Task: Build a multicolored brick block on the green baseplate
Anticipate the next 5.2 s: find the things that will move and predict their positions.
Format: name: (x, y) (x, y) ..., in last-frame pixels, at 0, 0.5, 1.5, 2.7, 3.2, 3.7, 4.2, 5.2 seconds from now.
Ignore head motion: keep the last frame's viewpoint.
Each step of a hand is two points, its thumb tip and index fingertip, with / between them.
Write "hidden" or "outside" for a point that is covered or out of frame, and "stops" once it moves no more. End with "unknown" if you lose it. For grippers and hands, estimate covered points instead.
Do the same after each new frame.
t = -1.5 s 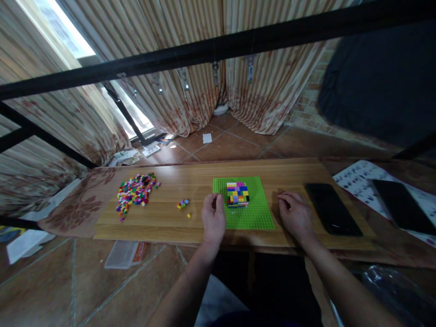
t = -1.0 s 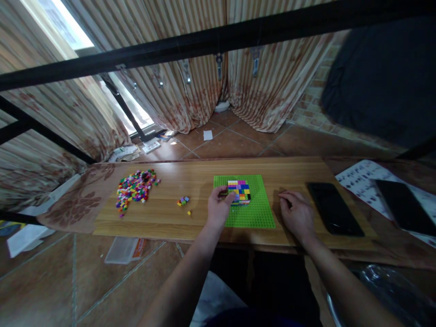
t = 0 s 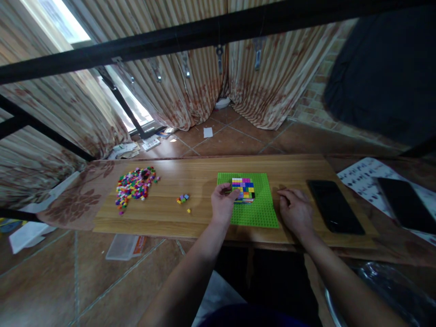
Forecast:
small yellow brick: (178, 201) (178, 201) hidden (190, 200) (226, 196) (233, 194) (232, 194) (240, 213)
left hand: (240, 190)/(231, 186) (241, 189)/(233, 187) (181, 206)/(180, 198) (188, 202)/(189, 195) (225, 200)/(226, 194) (234, 198)/(234, 193) (232, 197)/(235, 193) (234, 193)/(231, 190)

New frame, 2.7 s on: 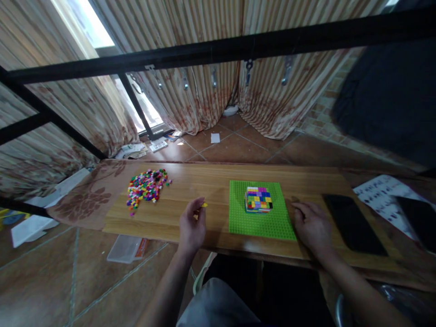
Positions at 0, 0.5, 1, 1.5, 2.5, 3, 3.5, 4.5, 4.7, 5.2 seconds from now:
small yellow brick: (205, 205) (242, 204) (250, 203) (249, 202) (257, 222) (261, 234) (258, 237) (251, 244) (246, 214) (249, 203)
left hand: (204, 208)/(204, 200) (241, 208)/(242, 202) (250, 206)/(250, 202) (249, 205)/(252, 202) (251, 201)/(247, 198) (245, 201)/(244, 198) (276, 280)/(279, 264) (252, 248)/(257, 242) (246, 217)/(249, 214) (253, 205)/(249, 203)

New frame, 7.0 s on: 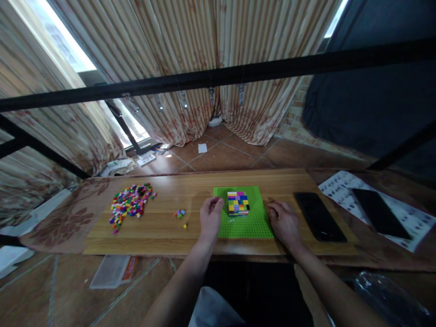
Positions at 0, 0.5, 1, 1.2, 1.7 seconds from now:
small bunch of colored bricks: (180, 213) (180, 213) (180, 213) (179, 216) (156, 198)
left hand: (223, 200)/(221, 199) (261, 197)/(249, 184) (246, 200)/(236, 183) (204, 220)/(200, 207) (169, 201)/(172, 200)

